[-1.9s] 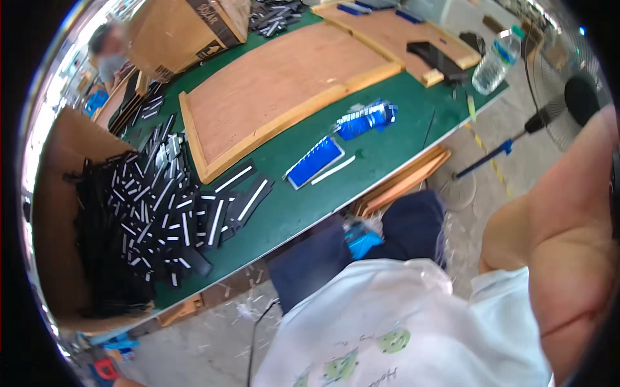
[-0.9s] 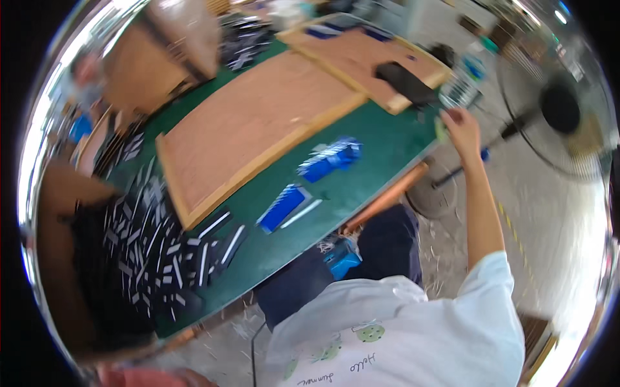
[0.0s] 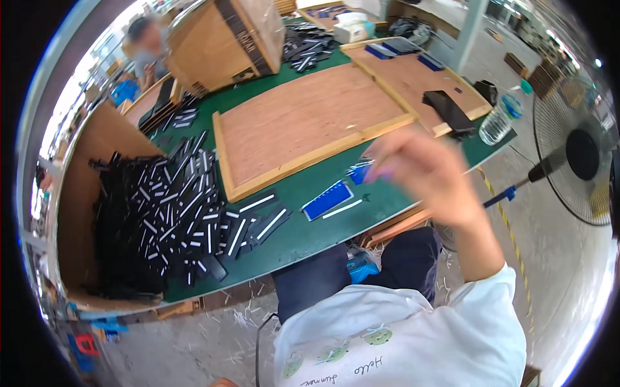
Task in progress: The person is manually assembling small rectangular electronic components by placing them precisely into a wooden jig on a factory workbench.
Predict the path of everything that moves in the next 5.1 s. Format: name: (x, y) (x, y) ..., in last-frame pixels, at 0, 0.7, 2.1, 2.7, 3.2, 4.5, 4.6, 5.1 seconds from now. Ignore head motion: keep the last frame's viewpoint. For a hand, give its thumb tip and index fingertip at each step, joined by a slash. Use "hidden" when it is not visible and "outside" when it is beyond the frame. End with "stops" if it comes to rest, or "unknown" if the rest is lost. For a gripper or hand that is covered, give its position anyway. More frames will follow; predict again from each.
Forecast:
small blade knife with taped handle: hidden (416, 237) hidden (335, 170) (359, 208) (350, 209) (348, 209) (361, 206)
large wooden tray: (305, 121) (305, 121) (299, 125) (311, 130) (306, 136) stops
black rectangular backing board: hidden hidden (169, 205) (217, 196) (257, 219) (262, 214) (261, 213) (258, 210)
left hand: outside outside (171, 211)/(166, 199) (211, 197)/(206, 195) (246, 218)/(247, 204) (261, 229)/(238, 213) (261, 228)/(237, 211) (260, 224)/(242, 207)
right hand: (386, 171)/(380, 163) (416, 249)/(411, 238) (339, 158)/(328, 143) (334, 167)/(336, 158) (346, 205)/(331, 179) (340, 211)/(319, 186) (334, 212)/(318, 186) (335, 202)/(330, 191)

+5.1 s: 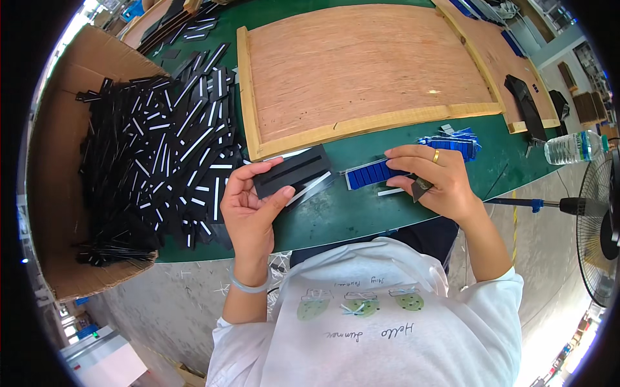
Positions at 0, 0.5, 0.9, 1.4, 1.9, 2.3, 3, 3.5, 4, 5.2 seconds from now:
small blade knife with taped handle: (420, 188) (426, 196) (432, 204) (435, 211) (430, 208) (424, 211) (426, 208) (430, 216) (429, 216) (413, 245)
black rectangular backing board: (292, 172) (290, 171) (344, 197) (348, 188) (352, 183) (347, 184) (356, 186) (365, 195) stops
blue solar cell strip: (376, 173) (374, 194) (364, 190) (363, 194) (362, 189) (356, 191) (358, 192) (365, 197) stops
left hand: (293, 192)/(268, 164) (295, 189)/(258, 157) (355, 213)/(320, 156) (357, 210)/(322, 155) (357, 207)/(324, 154) (358, 208)/(323, 154) (361, 210)/(331, 155) (365, 218)/(336, 159) (365, 218)/(336, 157) (360, 219)/(352, 197)
right hand: (397, 180)/(398, 167) (401, 203)/(390, 196) (384, 206)/(389, 171) (383, 213)/(388, 175) (382, 207)/(387, 167) (378, 207)/(381, 166) (376, 213)/(381, 166) (382, 217)/(386, 170) (378, 220)/(387, 170) (388, 241)/(373, 205)

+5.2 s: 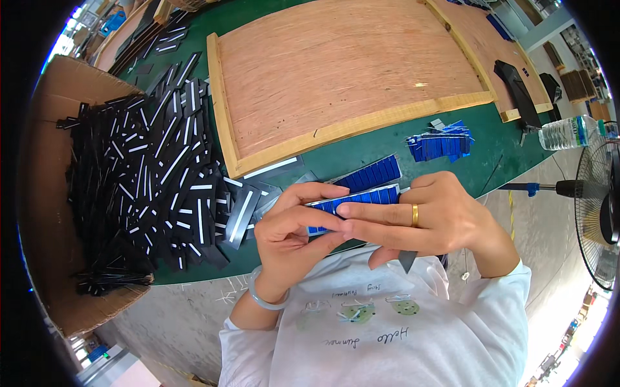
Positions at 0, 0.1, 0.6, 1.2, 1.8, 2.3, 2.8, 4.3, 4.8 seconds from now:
small blade knife with taped handle: (408, 257) (419, 254) (424, 157) (440, 152) (412, 158) hidden hidden (234, 106) (345, 158)
black rectangular backing board: (353, 207) (347, 208) (352, 206) (345, 184) (344, 199) (337, 213) (240, 27) (236, 32) (236, 32)
black rectangular backing board: hidden hidden hidden hidden hidden hidden hidden (198, 169) (238, 168)
blue solar cell strip: (353, 205) (347, 207) (352, 206) (349, 184) (346, 199) (337, 215) hidden hidden hidden
left hand: (349, 233)/(338, 212) (348, 236)/(342, 227) (350, 233)/(349, 214) (310, 201)/(247, 182) (322, 218)/(322, 206) (307, 244)/(314, 225) (178, 139)/(164, 120) (184, 163)/(175, 165) (240, 178)/(216, 167)
right hand: (381, 252)/(361, 220) (385, 255)/(370, 218) (375, 177)/(385, 161) (398, 164)/(401, 160) (393, 193)/(374, 173) (357, 270)/(294, 201) (256, 30)/(243, 17) (215, 131)/(221, 120) (349, 241)/(338, 198)

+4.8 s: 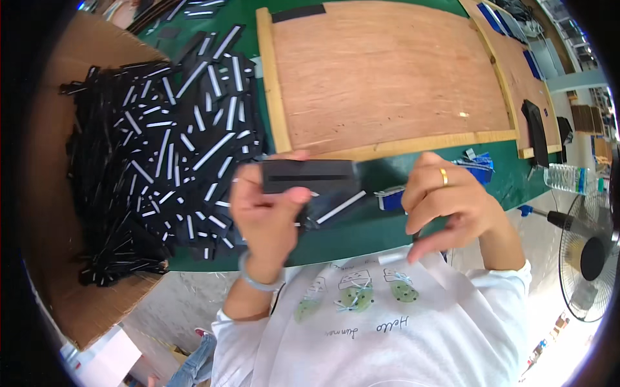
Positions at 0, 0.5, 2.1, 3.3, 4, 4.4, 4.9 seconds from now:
small blade knife with taped handle: (412, 187) (445, 219) (456, 233) (468, 237) (458, 250) (467, 178) (467, 155)
black rectangular backing board: (308, 178) (321, 189) (385, 203) (411, 216) (401, 216) (418, 220) (404, 177)
blue solar cell strip: (395, 199) (403, 200) (399, 209) (408, 219) (399, 215) (415, 219) (406, 174)
left hand: (311, 190)/(279, 172) (320, 208)/(295, 182) (390, 223)/(357, 164) (406, 237)/(376, 171) (399, 237)/(400, 231) (410, 248)/(424, 222) (367, 199)/(363, 194)
right hand: (412, 260)/(413, 228) (423, 210)/(426, 198) (416, 224)/(423, 202) (421, 238)/(439, 192) (426, 239)/(435, 212) (445, 176)/(430, 176) (446, 148)/(429, 158)

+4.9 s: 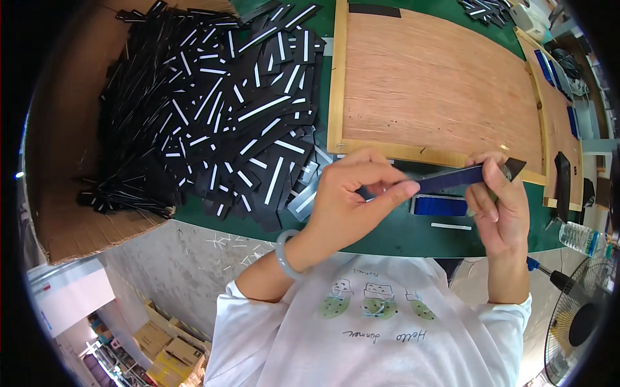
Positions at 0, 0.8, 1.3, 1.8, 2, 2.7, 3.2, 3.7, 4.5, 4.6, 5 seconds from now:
small blade knife with taped handle: (508, 172) hidden hidden (373, 77) (386, 118) (462, 234) (479, 255) (478, 234) (481, 233) stops
black rectangular backing board: (448, 179) (368, 11) (368, 13) (373, 12) stops
black rectangular backing board: hidden (294, 84) (270, 85) (332, 131) (363, 149) (376, 166) (395, 174) (414, 190) (409, 188) (412, 185) (420, 181)
thin white tape liner: hidden (295, 85) (272, 87) (337, 135) (361, 149) (395, 237) stops
left hand: (406, 193)/(404, 187) (292, 97)/(280, 77) (261, 87)/(257, 89) (332, 147)/(335, 123) (382, 185)/(385, 146) (366, 177)/(350, 142) (388, 196)/(372, 142) (408, 220)/(396, 152) (406, 216)/(397, 164) (405, 212)/(393, 157) (407, 209)/(400, 157)
right hand: (491, 161)/(473, 168) (384, 18)/(374, 6) (379, 17)/(372, 9) (344, 79)/(340, 75) (371, 127)/(368, 113) (450, 223)/(456, 212) (454, 231)/(465, 219) (446, 219)/(459, 195) (445, 223)/(462, 188) (448, 222)/(464, 188) (446, 220)/(469, 184)

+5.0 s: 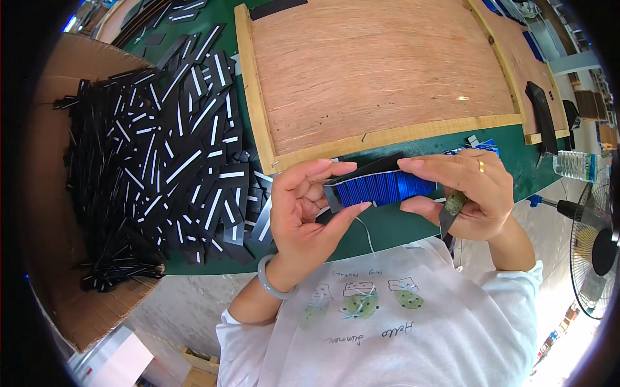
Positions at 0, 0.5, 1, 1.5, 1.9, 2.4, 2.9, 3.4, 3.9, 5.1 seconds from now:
small blade knife with taped handle: (450, 211) (445, 217) (445, 217) (434, 238) (469, 168) (455, 126) (318, 7) (298, 2) outside (450, 237)
black rectangular backing board: (363, 176) (376, 196) (376, 196) (373, 193) (432, 199) (375, 153) (275, 14) (280, 12) (276, 9) (290, 11)
black rectangular backing board: hidden hidden hidden hidden hidden hidden hidden hidden (163, 169) (328, 203)
blue solar cell strip: (383, 188) (376, 198) (376, 197) (371, 194) (430, 200) (372, 155) hidden hidden hidden hidden
left hand: (362, 207)/(328, 161) (367, 219)/(344, 188) (367, 221)/(344, 189) (367, 221)/(361, 211) (383, 254)/(392, 250) (320, 175)/(304, 159) (225, 203)/(203, 124) (191, 177)/(183, 157) (162, 179)/(154, 172) (341, 226)/(298, 199)
right hand: (406, 209)/(417, 165) (403, 215)/(409, 170) (400, 220)/(413, 172) (404, 232)/(397, 197) (439, 178)/(431, 160) (426, 124)/(403, 129) (276, 37)/(260, 3) (286, 14)/(279, 5) (272, 8)/outside (431, 255)/(437, 230)

